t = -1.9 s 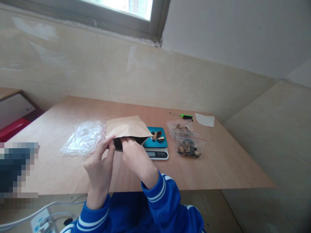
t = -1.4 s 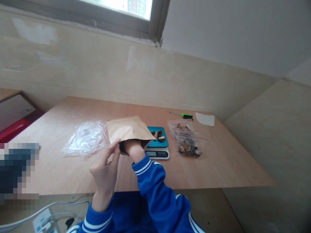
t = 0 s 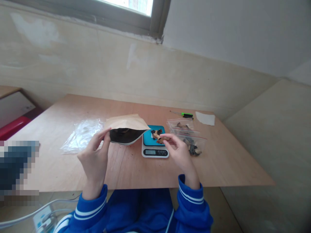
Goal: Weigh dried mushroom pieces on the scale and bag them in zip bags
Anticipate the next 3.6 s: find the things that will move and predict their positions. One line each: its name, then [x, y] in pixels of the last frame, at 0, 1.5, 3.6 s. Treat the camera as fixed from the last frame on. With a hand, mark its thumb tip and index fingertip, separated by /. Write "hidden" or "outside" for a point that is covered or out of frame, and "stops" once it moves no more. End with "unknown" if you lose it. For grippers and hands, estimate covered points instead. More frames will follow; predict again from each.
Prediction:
tan dried mushroom piece: [159, 139] [147, 152] [149, 137]
right hand: [163, 140]/[159, 137] [145, 154]/[145, 149] [163, 134]/[161, 128]

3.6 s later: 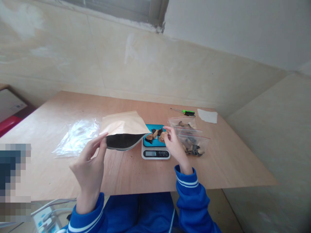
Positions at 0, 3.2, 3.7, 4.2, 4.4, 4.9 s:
dark curled dried mushroom piece: hidden hidden [125, 139] [161, 142] [164, 142] [158, 143]
left hand: [106, 141]/[106, 134] [113, 146]/[113, 139] [112, 145]/[112, 137] [110, 141]/[109, 134] stops
right hand: [164, 134]/[162, 128] [121, 132]/[119, 123] [128, 141]/[123, 141] [166, 146]/[161, 144] [168, 143]/[163, 143] [164, 145]/[158, 141]

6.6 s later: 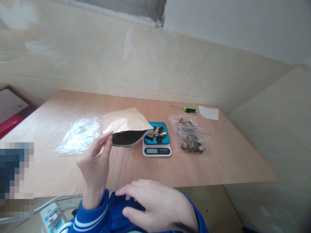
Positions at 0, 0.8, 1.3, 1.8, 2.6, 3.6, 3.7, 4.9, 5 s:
brown kraft pouch with red label: [126, 126] [126, 126] [126, 125] [125, 125] [126, 126] [120, 105] [120, 102] stops
dark dried mushroom strip: hidden hidden hidden hidden [127, 139] [159, 123] stops
left hand: [111, 139]/[111, 132] [115, 142]/[115, 135] [115, 141]/[115, 133] [114, 141]/[114, 134] [111, 138]/[111, 131] [103, 87]/[99, 88] [99, 81]/[100, 86] [97, 142]/[95, 138] [96, 142]/[93, 138]
right hand: [123, 212]/[113, 195] [125, 140]/[119, 135] unknown

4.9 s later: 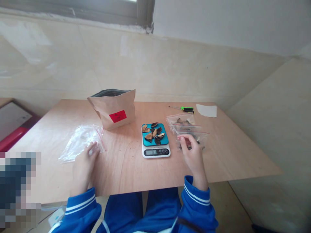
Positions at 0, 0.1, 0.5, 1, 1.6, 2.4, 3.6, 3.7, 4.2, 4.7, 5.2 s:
clear zip bag with red seal: [85, 140] [87, 141] [127, 141] [138, 160] [137, 146] [135, 145] [136, 147] [136, 147] [137, 148] [137, 148] [134, 148]
dark curled dried mushroom piece: [157, 141] [157, 141] [157, 141] [157, 141] [159, 141] [160, 140] [156, 134] [156, 133] [157, 132] [155, 127] [137, 148]
clump of dried mushroom pieces: [157, 133] [157, 133] [157, 133] [157, 133] [157, 133] [157, 133] [156, 133] [156, 133] [157, 130] [155, 127] [134, 149]
left hand: [98, 148]/[96, 144] [97, 147]/[95, 143] [126, 161]/[130, 148] [138, 162]/[136, 148] [124, 148]/[122, 144] [131, 148]/[129, 145] [130, 149]/[127, 147] [130, 149]/[127, 148] [130, 149]/[127, 149] [130, 149]/[127, 148] [125, 149]/[123, 148]
right hand: [182, 137]/[178, 138] [180, 137]/[176, 139] [141, 145]/[141, 142] [141, 151]/[142, 147] [156, 144]/[157, 142] [159, 139]/[158, 137] [159, 135]/[155, 132] [160, 134]/[156, 132] [155, 132]/[158, 128] [155, 132]/[157, 125] [152, 132]/[146, 129]

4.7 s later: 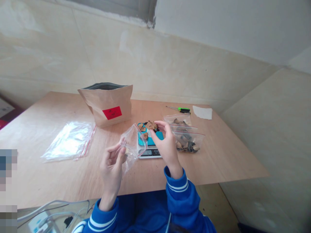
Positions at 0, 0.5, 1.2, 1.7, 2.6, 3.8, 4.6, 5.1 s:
clear zip bag with red seal: [131, 147] [128, 148] [126, 145] [124, 146] [125, 146] [126, 151] [140, 155] [138, 157]
dark curled dried mushroom piece: [152, 126] [131, 147] hidden hidden hidden hidden hidden hidden
dark dried mushroom strip: [151, 124] [151, 124] [151, 124] [151, 126] [130, 143] hidden hidden hidden
clump of dried mushroom pieces: [151, 126] [129, 148] [129, 145] [127, 145] [129, 144] [132, 150] [139, 158] [136, 162]
orange-brown dried mushroom piece: [142, 127] [142, 127] [142, 127] [142, 127] [142, 127] [137, 151] hidden hidden
left hand: [124, 149]/[121, 147] [119, 148]/[116, 147] [115, 148]/[114, 147] [112, 148]/[111, 146] [113, 144]/[112, 143] [115, 144]/[118, 142] [118, 144]/[123, 146] [112, 146]/[113, 148]
right hand: [151, 131]/[154, 124] [148, 131]/[142, 128] [146, 125]/[145, 118] [153, 126]/[148, 126] [144, 124]/[139, 120] [153, 131]/[145, 125] [164, 135]/[160, 138] [159, 141]/[159, 146]

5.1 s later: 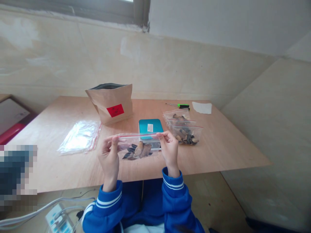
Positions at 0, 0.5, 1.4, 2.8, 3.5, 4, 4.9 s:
clear zip bag with red seal: [139, 147] [137, 146] [135, 149] [134, 152] [135, 151] [135, 150] [143, 149]
clump of dried mushroom pieces: [138, 151] [135, 150] [135, 153] [134, 155] [135, 153] [136, 153] [145, 152]
left hand: [116, 137]/[118, 140] [117, 140]/[119, 143] [130, 145]/[131, 144] [124, 145]/[124, 145] [122, 144]/[120, 145] [118, 142]/[116, 144] [118, 140]/[121, 144]
right hand: [157, 132]/[158, 138] [152, 136]/[154, 131] [135, 142]/[135, 145] [134, 144]/[133, 147] [141, 141]/[137, 147] [147, 142]/[144, 147] [159, 141]/[159, 144]

